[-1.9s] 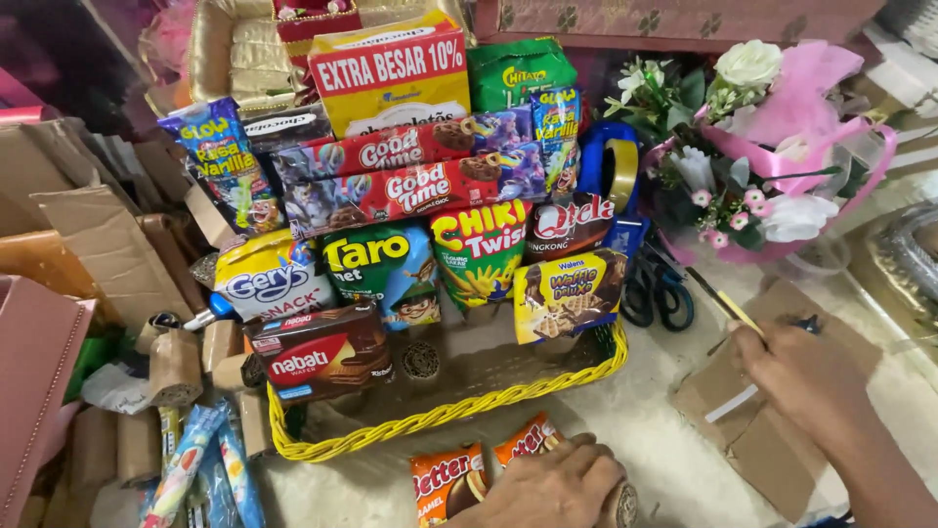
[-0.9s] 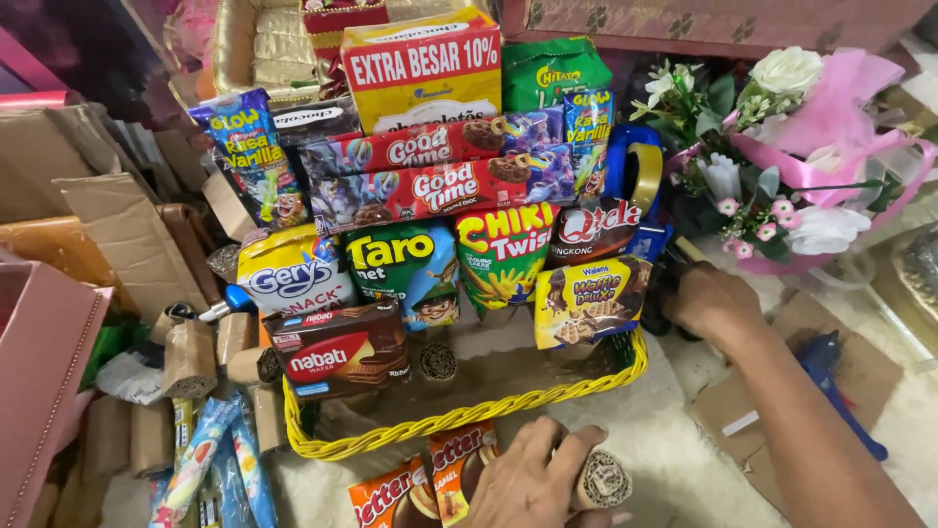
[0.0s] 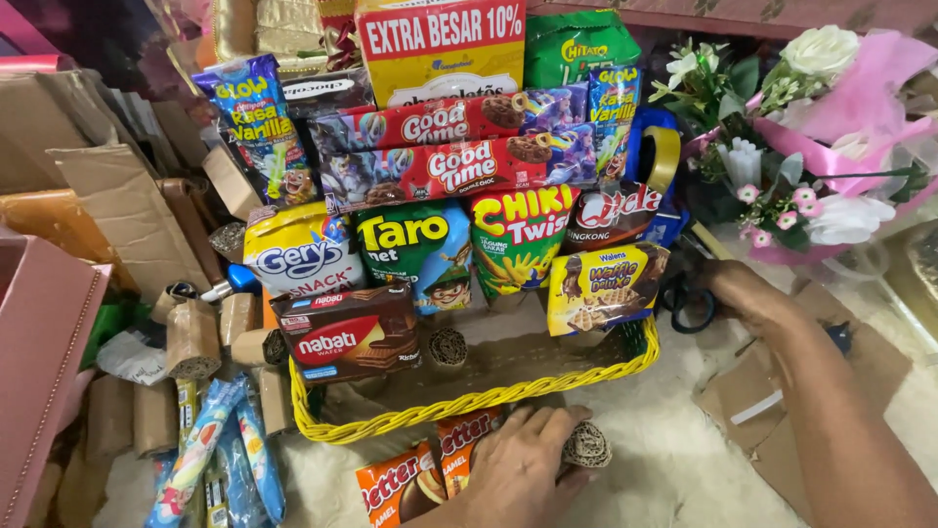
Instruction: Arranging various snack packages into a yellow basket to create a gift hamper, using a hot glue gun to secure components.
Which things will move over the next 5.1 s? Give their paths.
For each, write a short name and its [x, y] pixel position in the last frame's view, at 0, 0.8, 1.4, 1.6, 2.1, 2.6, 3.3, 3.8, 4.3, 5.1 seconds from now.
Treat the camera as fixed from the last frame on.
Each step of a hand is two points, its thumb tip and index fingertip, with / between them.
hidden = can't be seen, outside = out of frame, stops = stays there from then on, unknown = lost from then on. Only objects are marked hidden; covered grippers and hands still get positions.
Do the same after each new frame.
large blue-handled scissors: [686, 293] [786, 356] [768, 403] [724, 406] [696, 416] [712, 449] [727, 459] [658, 429] [749, 417] [727, 430]
left hand: [587, 476]/[582, 411] [579, 446]/[587, 423] [581, 470]/[579, 409] [583, 468]/[574, 411] [581, 470]/[578, 415] [581, 462]/[573, 412] [581, 464]/[576, 418] [581, 465]/[576, 419] [609, 464]/[571, 403] [616, 476]/[600, 407]
right hand: [694, 275]/[692, 292] [825, 362]/[799, 349] [781, 419]/[742, 404] [728, 425]/[713, 396] [687, 442]/[669, 417] [719, 427]/[690, 453] [721, 468]/[698, 454] [670, 467]/[667, 435] [744, 442]/[713, 404] [729, 436]/[684, 423]

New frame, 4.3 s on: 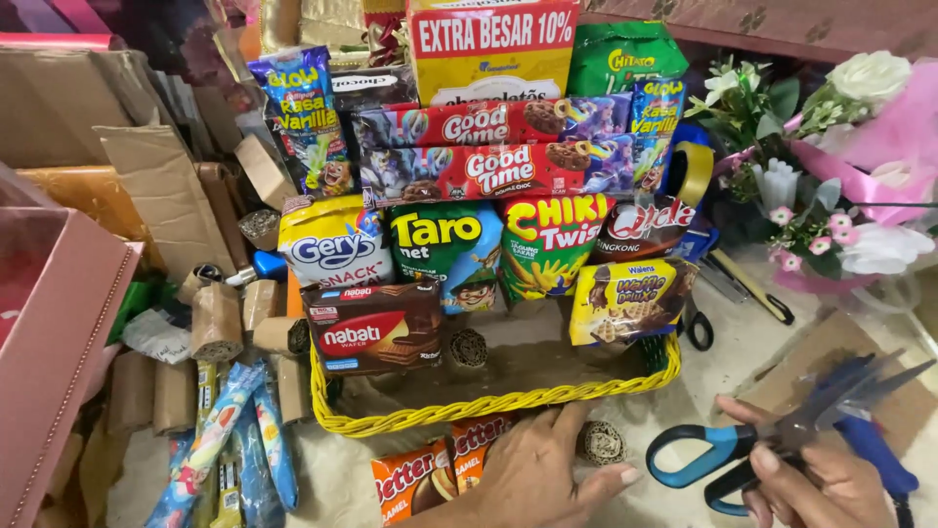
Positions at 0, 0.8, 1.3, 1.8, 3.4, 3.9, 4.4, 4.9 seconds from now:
large blue-handled scissors: [769, 436] [751, 446] [728, 477] [724, 470] [726, 473] [738, 466] [722, 444] [712, 477]
left hand: [625, 472]/[587, 409] [634, 484]/[619, 414] [604, 471]/[604, 410] [600, 477]/[598, 417] [592, 472]/[603, 409] stops
right hand: [761, 461]/[730, 420] [749, 453]/[702, 436] [734, 480]/[715, 446] [714, 477]/[691, 445] [732, 486]/[707, 436] [730, 466]/[712, 434] [700, 444]/[682, 419] [714, 492]/[678, 454]

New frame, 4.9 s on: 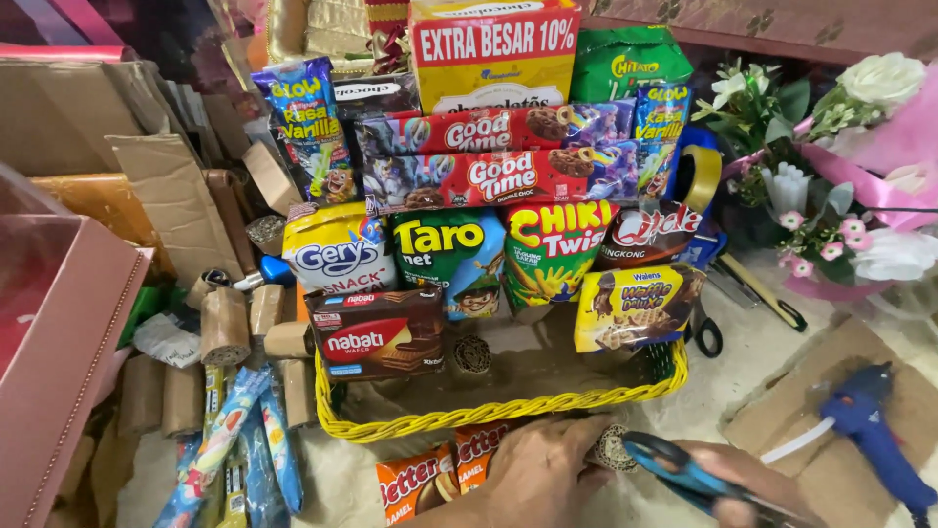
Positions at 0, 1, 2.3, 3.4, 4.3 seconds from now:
large blue-handled scissors: [718, 490] [735, 467] [716, 452] [720, 475] [711, 365]
left hand: [595, 484]/[609, 425] [595, 484]/[609, 422] [591, 477]/[604, 431] [590, 482]/[610, 425] [615, 491]/[626, 425]
right hand: [721, 505]/[684, 466] [708, 463]/[690, 432] [692, 456]/[681, 427] [700, 478]/[680, 447] [732, 337]/[732, 316]

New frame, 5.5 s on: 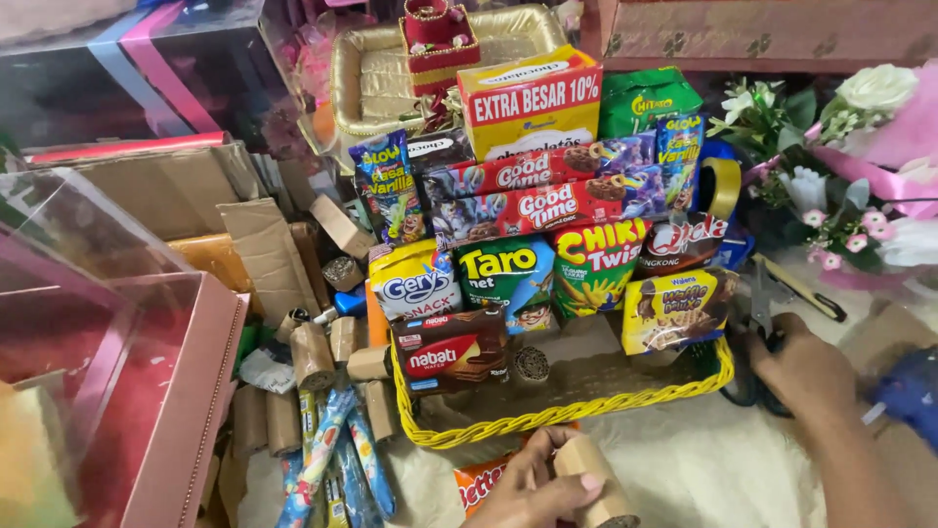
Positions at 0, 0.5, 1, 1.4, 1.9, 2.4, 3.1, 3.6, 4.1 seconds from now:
rolled corrugated cardboard cylinder: [594, 484] [688, 498] [770, 500] [766, 512] [672, 469] [667, 460] stops
large blue-handled scissors: [759, 340] [808, 394] [807, 404] [848, 413] [823, 444] [798, 480] [748, 474] [782, 452] [757, 455]
left hand: [591, 485]/[592, 445] [661, 524]/[669, 473] [762, 511]/[769, 481] [730, 509]/[725, 471] [671, 497]/[668, 441] [660, 490]/[655, 443] stops
right hand: [753, 341]/[780, 333] [804, 388]/[795, 390] [806, 408]/[782, 397] [843, 426]/[835, 399] [800, 458]/[818, 423] [757, 479]/[774, 441] [783, 497]/[753, 456] [760, 467]/[754, 441] [752, 473]/[736, 444]

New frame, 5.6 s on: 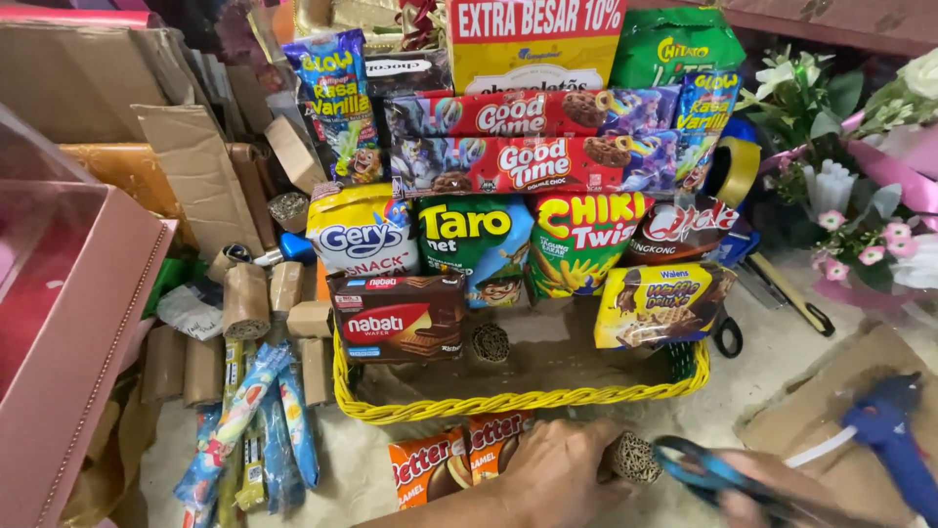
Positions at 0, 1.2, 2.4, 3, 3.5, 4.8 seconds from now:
rolled corrugated cardboard cylinder: [632, 459] [637, 459] [632, 459] [636, 459] [593, 476] outside
large blue-handled scissors: [740, 485] [743, 454] [752, 463] [823, 442] [736, 393] [736, 393]
left hand: [619, 488]/[624, 436] [621, 490]/[621, 439] [616, 489]/[621, 440] [628, 487]/[629, 423] [591, 502]/[612, 436] outside/[392, 490]
right hand: [748, 506]/[721, 460] [708, 462]/[712, 430] [731, 476]/[714, 444] [798, 449]/[813, 411] [800, 360]/[818, 327] [799, 428]/[814, 383]

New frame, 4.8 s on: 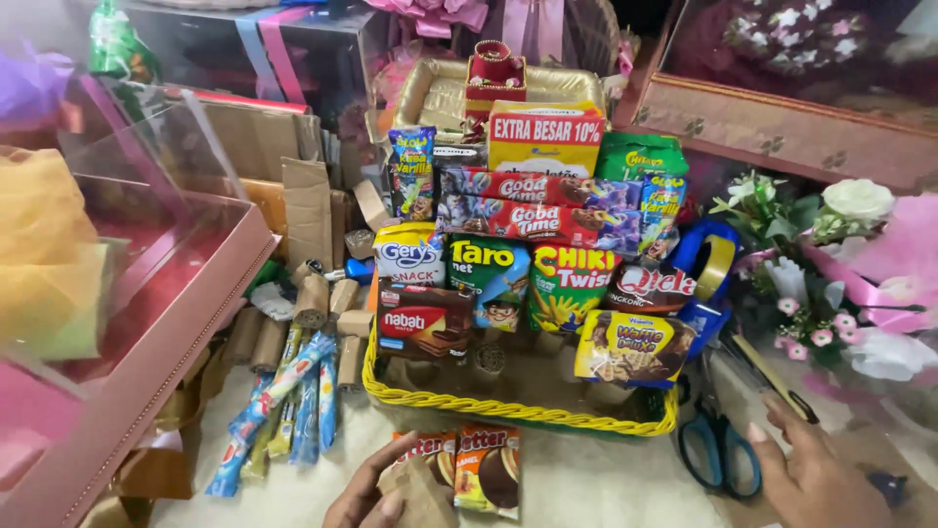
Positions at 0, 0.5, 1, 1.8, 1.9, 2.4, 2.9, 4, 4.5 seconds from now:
rolled corrugated cardboard cylinder: [416, 496] [542, 492] [529, 360] [533, 350] stops
yellow Waffle Deluxe snack packet: [633, 349] [633, 349] [633, 349] [633, 349] [633, 349] [630, 332] [628, 338] [636, 338] [640, 328]
left hand: [402, 499]/[416, 443] [556, 520]/[525, 439] [460, 427]/[458, 376] [483, 375]/[494, 333] [483, 370]/[494, 328] [398, 329]/[405, 276] [410, 332]/[364, 286] [431, 313]/[422, 293] [586, 381]/[581, 327]
right hand: [763, 444]/[778, 409] [577, 520]/[560, 449] [545, 376]/[542, 336] [553, 350]/[546, 317] [606, 340]/[603, 317] [675, 330]/[671, 308] [676, 339]/[674, 322] [682, 340]/[682, 318] [689, 337]/[690, 315]

